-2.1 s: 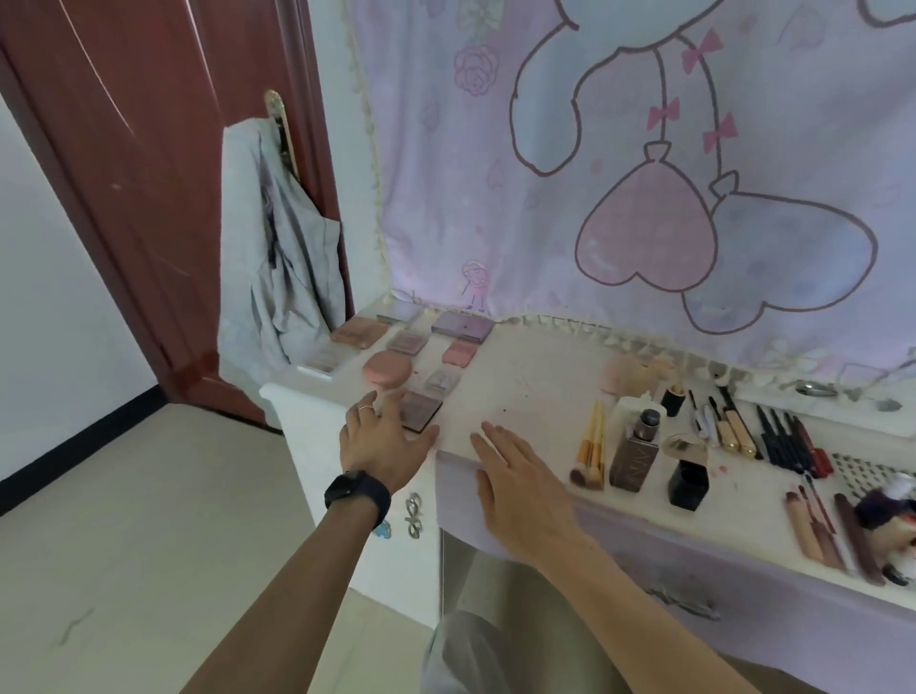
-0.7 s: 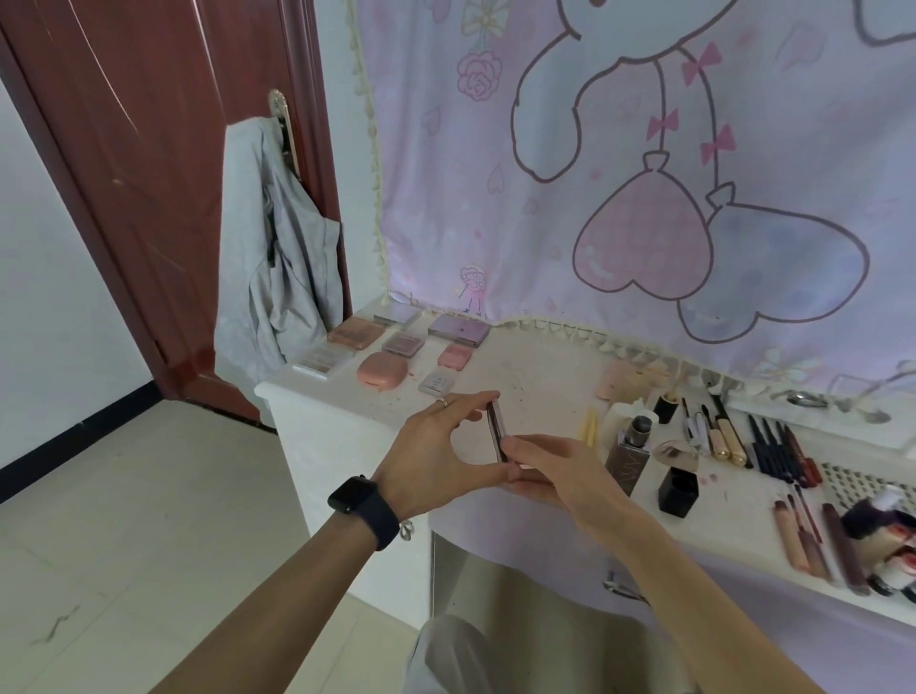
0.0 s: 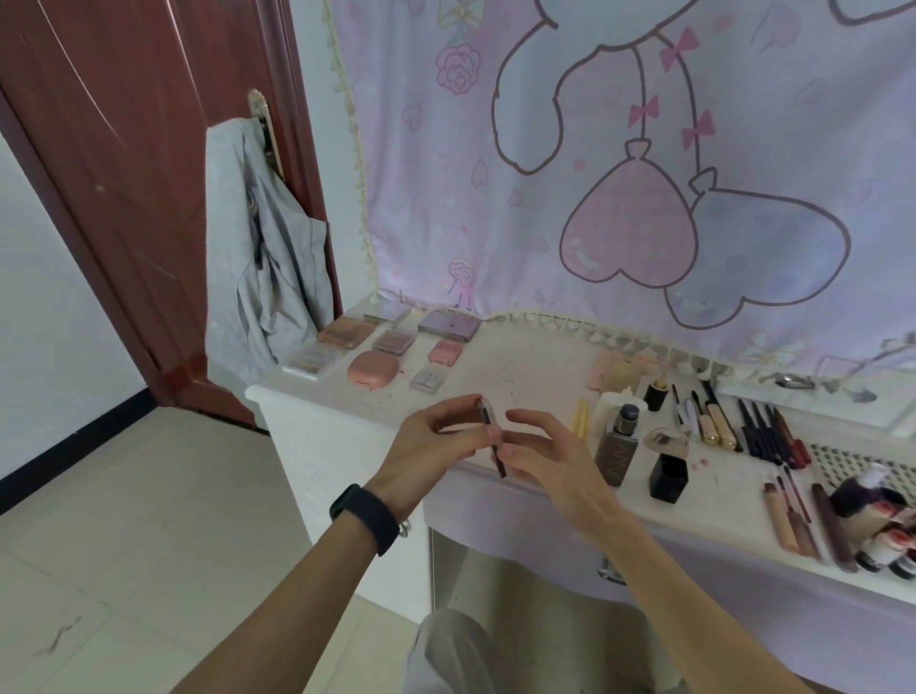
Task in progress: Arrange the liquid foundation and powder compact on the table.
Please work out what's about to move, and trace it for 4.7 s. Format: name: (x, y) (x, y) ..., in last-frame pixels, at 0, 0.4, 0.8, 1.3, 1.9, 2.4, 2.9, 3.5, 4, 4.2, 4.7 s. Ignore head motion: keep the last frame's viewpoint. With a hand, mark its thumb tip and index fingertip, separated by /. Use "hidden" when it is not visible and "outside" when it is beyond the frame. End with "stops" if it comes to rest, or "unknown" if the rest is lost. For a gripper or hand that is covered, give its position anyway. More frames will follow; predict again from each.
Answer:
dark nine-pan eyeshadow palette: (492, 439) (500, 433) (497, 454) (483, 439) (469, 419) (490, 396) (527, 354) (542, 369) (546, 369) (544, 369) (555, 356)
left hand: (500, 434)/(490, 401) (513, 465)/(503, 391) (508, 460)/(510, 404) (486, 424)/(490, 408) (449, 404)/(458, 389) (509, 432)/(502, 366) (553, 377)/(526, 326) (574, 376)/(529, 369) (565, 376)/(527, 348) (559, 382)/(526, 354) (572, 367)/(539, 351)
right hand: (497, 443)/(505, 416) (506, 435)/(496, 440) (502, 430)/(486, 450) (496, 430)/(491, 437) (526, 396)/(505, 404) (556, 362)/(533, 373) (693, 346)/(682, 336) (707, 509)/(704, 497) (706, 509)/(711, 492) stops

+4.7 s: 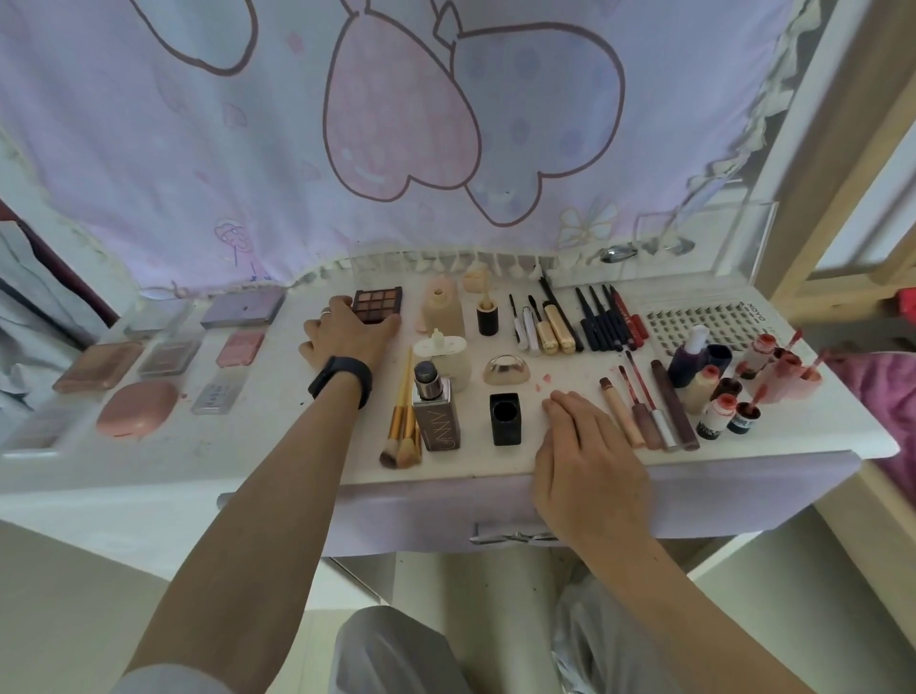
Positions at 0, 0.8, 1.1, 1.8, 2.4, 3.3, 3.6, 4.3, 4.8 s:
small clear compact with white powder: (219, 393) (219, 393) (219, 393) (223, 397) (209, 420) (262, 459) (252, 455) (266, 468) (265, 471)
left hand: (393, 314)/(354, 306) (396, 314)/(355, 303) (351, 349)/(332, 324) (213, 422)/(197, 388) (205, 440)/(153, 400) (252, 501)/(227, 425) (210, 479)/(256, 471) (252, 489)/(234, 449) (231, 482)/(239, 449)
right hand: (553, 433)/(559, 404) (545, 434)/(554, 405) (548, 437)/(556, 412) (260, 496)/(264, 460) (246, 441)/(248, 422) (229, 463)/(239, 463) (212, 497)/(218, 463) (249, 465)/(249, 476) (243, 485)/(234, 458)

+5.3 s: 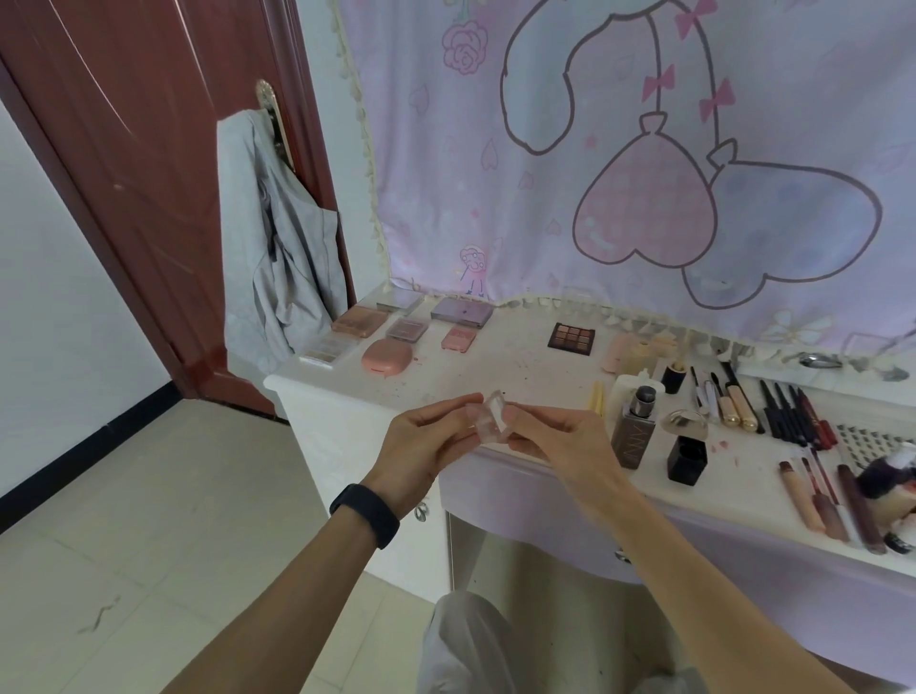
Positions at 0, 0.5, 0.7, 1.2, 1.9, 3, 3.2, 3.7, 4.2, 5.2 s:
small clear compact with white powder: (494, 416) (489, 423) (482, 434) (482, 451) (473, 433) (550, 374) (560, 370) (570, 372) (571, 371) (563, 373)
left hand: (485, 411)/(485, 399) (444, 419)/(459, 403) (441, 381)/(450, 383) (474, 411)/(479, 397) (492, 440)/(478, 396) (562, 377)/(534, 366) (573, 373)/(545, 372) (582, 373)/(550, 369) (586, 371)/(549, 365) (400, 405)/(398, 393)
right hand: (506, 409)/(499, 406) (506, 415)/(497, 408) (499, 437)/(489, 418) (496, 420)/(492, 420) (506, 427)/(500, 417) (694, 507)/(722, 483) (692, 509)/(721, 480) (691, 509)/(720, 477) (692, 510)/(719, 478) (471, 449)/(469, 429)

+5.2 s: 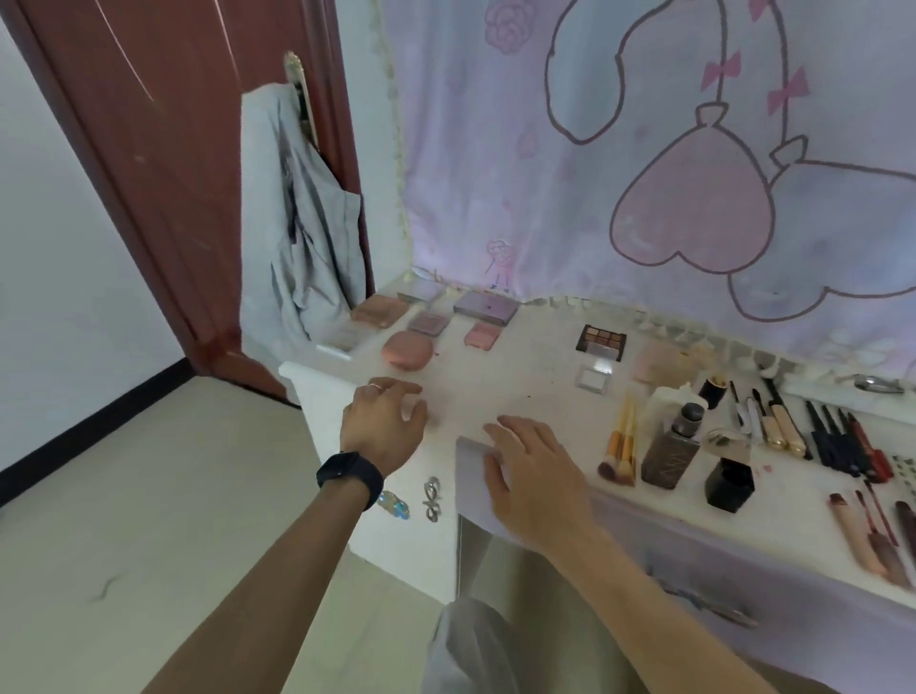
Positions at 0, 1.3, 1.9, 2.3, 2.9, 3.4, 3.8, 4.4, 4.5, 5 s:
round pink powder compact with mirror: (408, 349) (513, 411) (555, 437) (556, 440) (522, 439) (501, 453) (499, 457) (562, 403) (572, 401) (576, 408)
left hand: (419, 403)/(417, 390) (514, 415)/(494, 365) (562, 432)/(560, 398) (556, 435)/(548, 405) (503, 425)/(509, 407) (474, 445)/(478, 420) (508, 501)/(501, 445) (573, 423)/(549, 437) (585, 416)/(560, 437) (602, 429)/(542, 395)
right hand: (493, 455)/(492, 433) (525, 411)/(508, 409) (576, 429)/(563, 427) (578, 434)/(552, 407) (561, 413)/(532, 419) (564, 411)/(543, 431) (543, 411)/(514, 439) (714, 560)/(731, 538) (727, 564)/(765, 534) (713, 562)/(757, 521)

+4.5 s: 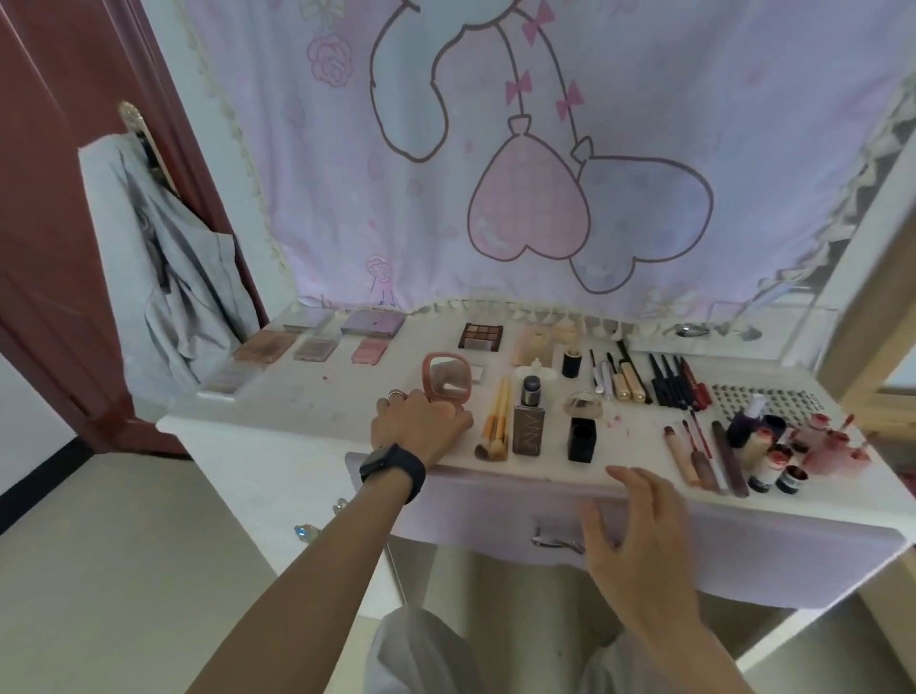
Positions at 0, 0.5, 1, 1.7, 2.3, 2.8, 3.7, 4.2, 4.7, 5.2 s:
small rectangular pink blush compact: (369, 351) (369, 351) (369, 351) (369, 351) (369, 351) (366, 351) (335, 377) (497, 448) (572, 484) (569, 482)
left hand: (457, 407)/(441, 431) (476, 416)/(425, 396) (479, 426)/(427, 402) (466, 431)/(420, 407) (322, 444)/(328, 431) (357, 361)/(363, 335) (339, 369)/(313, 362) (493, 461)/(487, 410) (599, 507)/(584, 451) (587, 509)/(578, 456)
right hand: (587, 509)/(612, 476) (582, 511)/(614, 466) (583, 509)/(616, 465) (591, 515)/(607, 470) (364, 452)/(361, 427) (334, 453)/(343, 426) (350, 414)/(341, 407) (520, 451)/(509, 452) (593, 515)/(569, 514) (572, 482)/(563, 474)

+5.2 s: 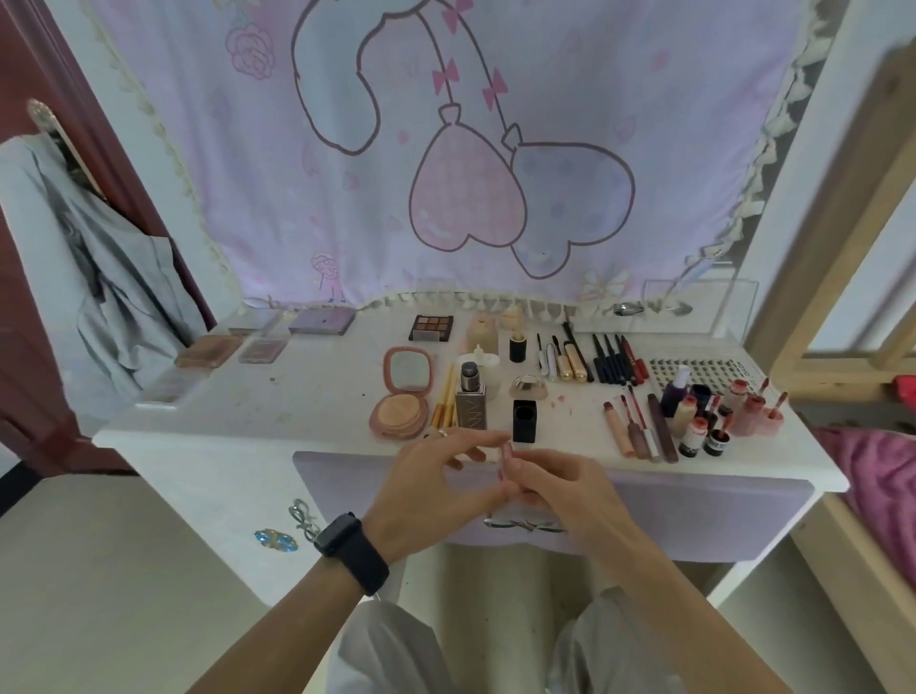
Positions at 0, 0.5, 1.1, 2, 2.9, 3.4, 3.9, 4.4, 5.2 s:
small rectangular pink blush compact: (507, 462) (486, 468) (481, 470) (483, 466) (474, 486) (448, 496) (348, 452) (325, 365) (382, 330)
left hand: (516, 485)/(510, 436) (478, 458)/(495, 460) (491, 489)/(487, 431) (485, 473)/(479, 435) (454, 481)/(466, 458) (443, 517)/(443, 473) (362, 467)/(356, 424) (338, 363)/(331, 383) (392, 326)/(370, 324)
right hand: (505, 461)/(499, 454) (481, 507)/(485, 436) (489, 456)/(474, 473) (495, 485)/(484, 453) (519, 450)/(488, 464) (486, 465)/(464, 479) (388, 433)/(371, 452) (488, 483)/(489, 478) (525, 457)/(563, 424)

